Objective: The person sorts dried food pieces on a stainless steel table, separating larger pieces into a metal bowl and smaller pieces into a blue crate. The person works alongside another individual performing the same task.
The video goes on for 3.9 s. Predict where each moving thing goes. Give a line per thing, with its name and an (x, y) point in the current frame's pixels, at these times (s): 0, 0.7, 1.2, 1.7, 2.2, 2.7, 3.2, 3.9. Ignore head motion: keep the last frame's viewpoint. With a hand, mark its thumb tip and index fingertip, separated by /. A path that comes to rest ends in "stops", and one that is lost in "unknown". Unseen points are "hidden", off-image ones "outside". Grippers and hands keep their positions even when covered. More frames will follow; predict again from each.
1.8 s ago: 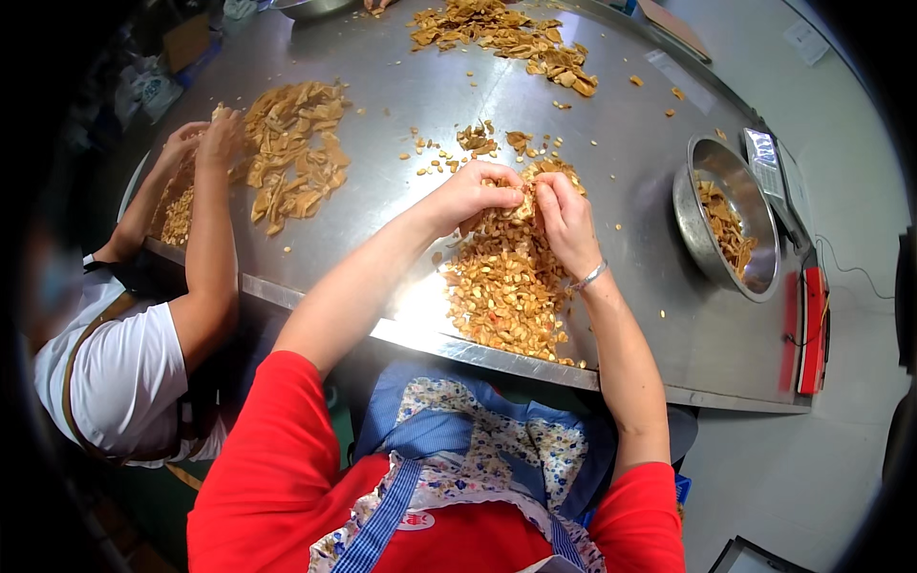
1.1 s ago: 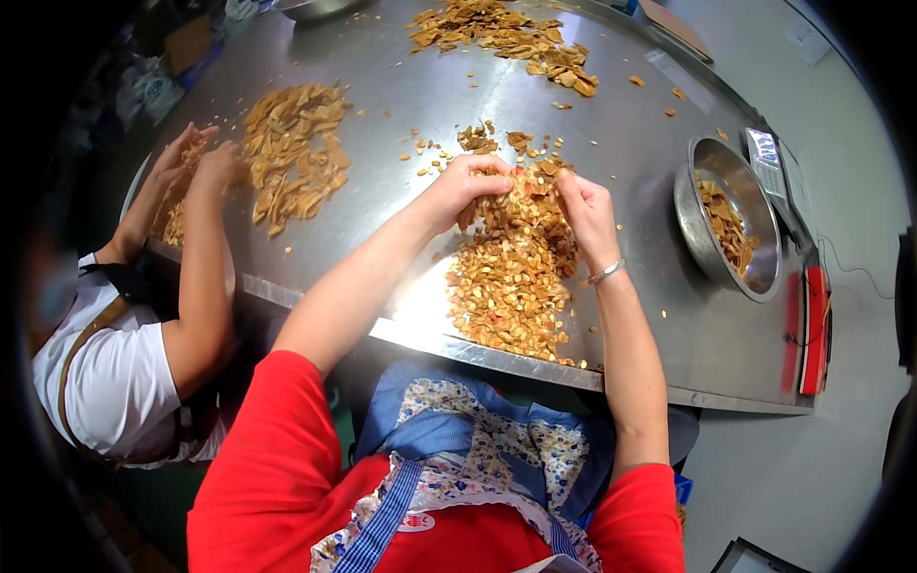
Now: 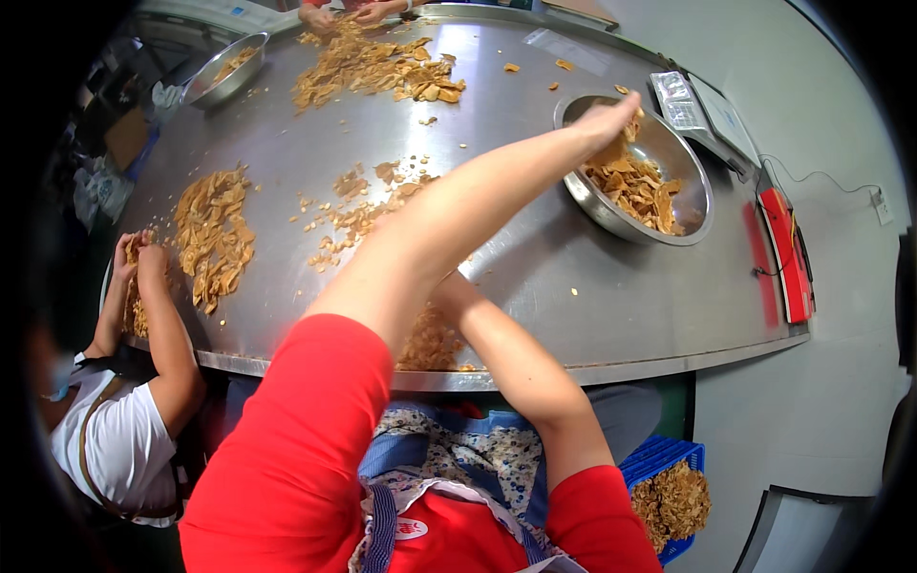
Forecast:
small tan dried food piece: (622, 89) (611, 128) hidden hidden hidden hidden hidden hidden
bunch of dried food slices: hidden hidden hidden hidden (426, 190) (411, 192) (384, 200) (409, 207)
left hand: (631, 96)/(628, 124) (609, 126)/(619, 130) (623, 176)/(631, 150) (348, 184)/(356, 167) (393, 193)/(390, 178) (404, 194)/(412, 193) (366, 177)/(384, 180) (408, 207)/(407, 206)
right hand: (377, 244)/(378, 226) (385, 243)/(375, 232) (370, 253)/(369, 222) (458, 187)/(450, 180) (446, 192)/(450, 177) (432, 186)/(433, 169) (438, 218)/(437, 219) (429, 201)/(436, 205)

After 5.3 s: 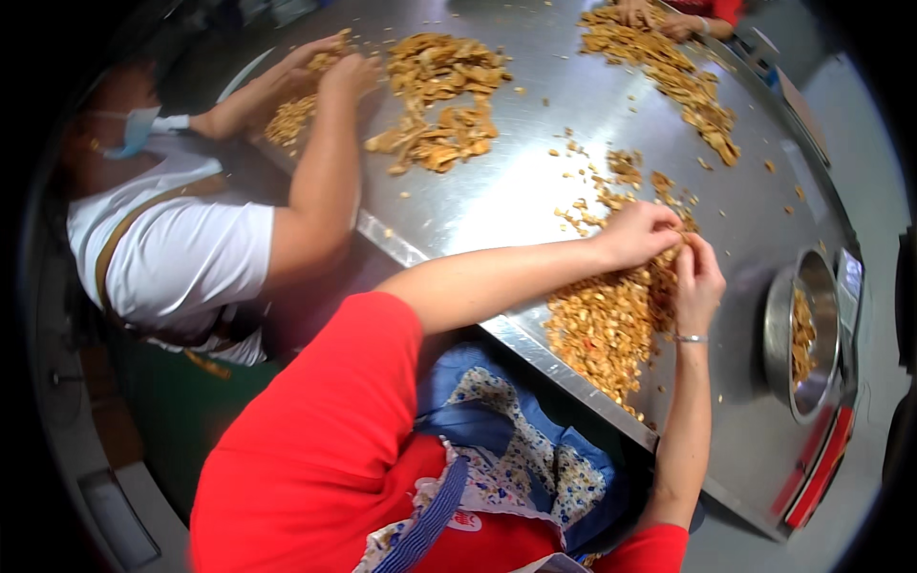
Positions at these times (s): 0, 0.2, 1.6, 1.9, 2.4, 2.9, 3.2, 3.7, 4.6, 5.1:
bunch of dried food slices: (679, 241) (677, 246) (671, 204) (669, 222) (665, 219) (597, 138) (591, 162) (649, 214) (661, 228) (634, 192)
left hand: (674, 237)/(678, 231) (674, 240)/(683, 234) (662, 214)/(677, 200) (661, 217)/(670, 212) (661, 223)/(666, 218) (593, 129)/(595, 123) (602, 140)/(604, 134) (657, 231)/(651, 212) (669, 240)/(667, 240) (649, 192)/(652, 195)
right hand: (686, 246)/(684, 236) (691, 245)/(690, 236) (679, 211)/(677, 211) (689, 219)/(673, 222) (664, 226)/(678, 229) (682, 237)/(688, 232) (602, 229)/(617, 219) (677, 245)/(682, 230) (675, 241)/(677, 235) (683, 237)/(685, 232)

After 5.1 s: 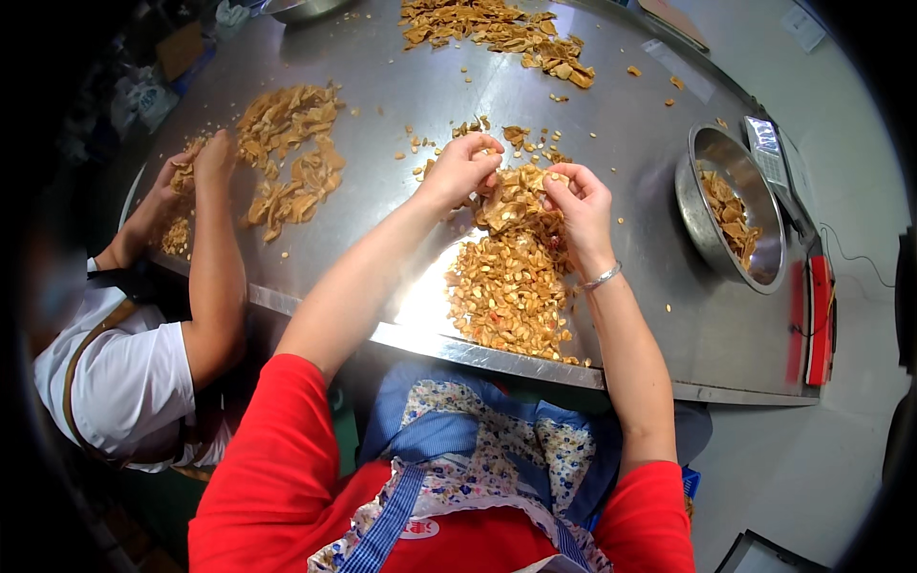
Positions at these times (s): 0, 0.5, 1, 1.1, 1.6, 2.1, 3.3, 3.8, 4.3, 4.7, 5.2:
bunch of dried food slices: (486, 158) (517, 186) hidden hidden hidden (461, 164) (454, 163) (478, 184) (502, 195) (481, 190) (447, 165)
left hand: (498, 151)/(506, 152) (527, 181)/(531, 184) (485, 148)/(487, 136) (481, 141)/(480, 131) (479, 149)/(481, 139) (467, 138)/(474, 133) (465, 133)/(463, 132) (504, 154)/(498, 160) (528, 157)/(530, 179) (503, 150)/(510, 151) (461, 116)/(455, 130)
right hand: (547, 177)/(548, 171) (540, 185)/(540, 181) (567, 169)/(567, 162) (567, 171)/(567, 163) (566, 172)/(564, 166) (583, 169)/(570, 161) (499, 203)/(495, 186) (542, 180)/(547, 178) (559, 171)/(547, 158) (555, 171)/(549, 154) (497, 178)/(512, 160)

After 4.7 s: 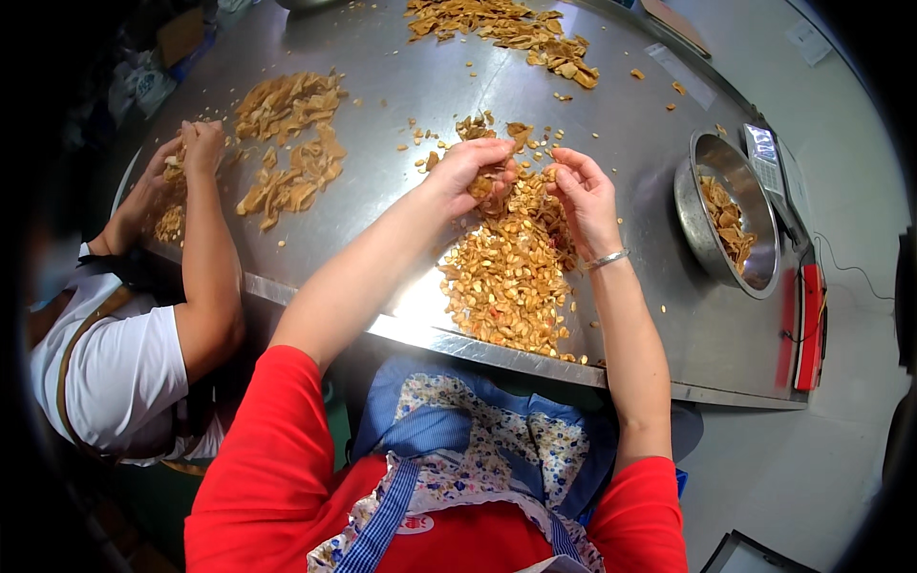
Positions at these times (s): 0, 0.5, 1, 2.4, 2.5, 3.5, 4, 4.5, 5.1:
bunch of dried food slices: (484, 185) (451, 158) (496, 179) (504, 197) (500, 189) (499, 181) (503, 190) (536, 181) (527, 180)
left hand: (508, 145)/(515, 147) (467, 110)/(461, 124) (524, 153)/(516, 157) (519, 172)/(525, 160) (524, 161)/(520, 137) (517, 137)/(523, 153) (527, 158)/(524, 159) (544, 195)/(536, 173) (551, 188)/(551, 173)
right hand: (559, 169)/(554, 152) (499, 173)/(515, 156) (550, 172)/(548, 178) (591, 165)/(589, 158) (583, 168)/(581, 161) (593, 175)/(586, 161) (582, 169)/(577, 154) (566, 175)/(566, 164) (555, 182)/(553, 179)

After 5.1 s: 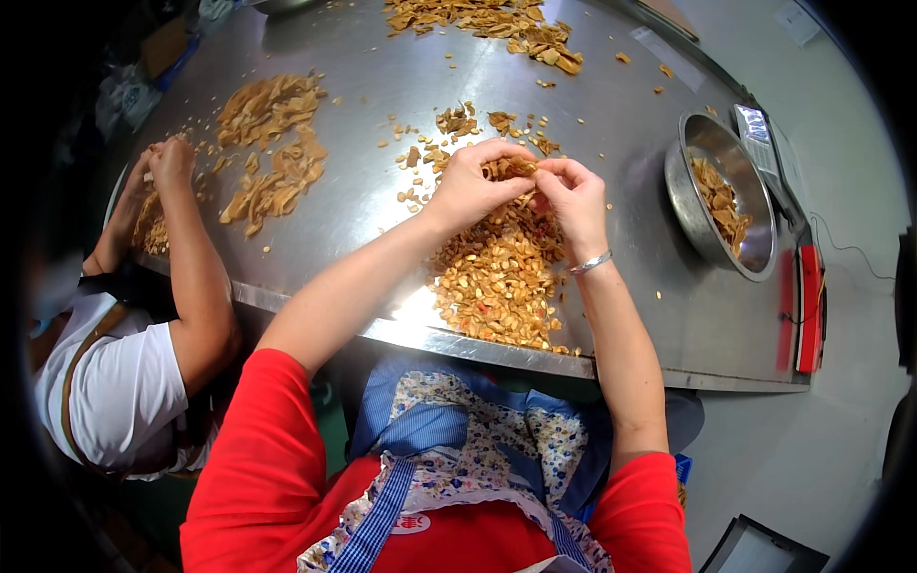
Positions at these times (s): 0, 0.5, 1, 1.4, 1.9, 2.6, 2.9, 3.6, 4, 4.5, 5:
bunch of dried food slices: (509, 170) (494, 198) (488, 198) (494, 194) (498, 179) (497, 179) (497, 181) (503, 167) (502, 169) (504, 173) (481, 177)
left hand: (533, 178)/(533, 162) (527, 189)/(526, 176) (516, 171)/(519, 169) (523, 165)/(527, 169) (517, 157)/(524, 150) (518, 156)/(516, 149) (514, 160)/(509, 156) (515, 162)/(515, 155) (516, 170)/(518, 161) (528, 177)/(522, 163) (513, 147)/(518, 144)
right hand: (538, 171)/(537, 168) (544, 172)/(543, 169) (562, 158)/(556, 157) (546, 170)/(542, 157) (541, 176)/(544, 160) (541, 169)/(542, 154) (533, 177)/(537, 171) (531, 169)/(530, 168) (530, 174)/(528, 173) (537, 176)/(535, 173) (562, 156)/(554, 163)

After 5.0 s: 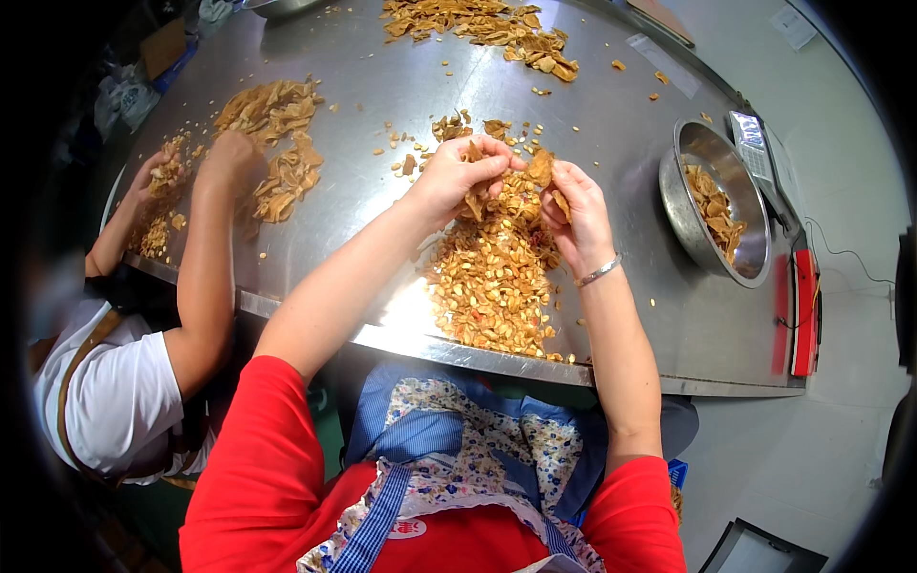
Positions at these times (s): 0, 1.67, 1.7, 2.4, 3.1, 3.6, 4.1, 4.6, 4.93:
bunch of dried food slices: (476, 186) (492, 182) (493, 182) (491, 186) (502, 177) (505, 184) (516, 194) stops
left hand: (508, 157)/(513, 153) (515, 171)/(526, 163) (516, 172)/(527, 165) (518, 177)/(524, 167) (524, 179)/(526, 172) (519, 189)/(524, 178) (523, 197)/(527, 186) (519, 184)/(520, 173) (525, 217)/(503, 194)
right hand: (557, 166)/(549, 172) (536, 177)/(528, 175) (534, 178)/(527, 175) (517, 190)/(534, 189) (527, 186)/(531, 192) (524, 189)/(534, 195) (530, 196)/(542, 197) (533, 189)/(534, 179) (528, 192)/(530, 181)

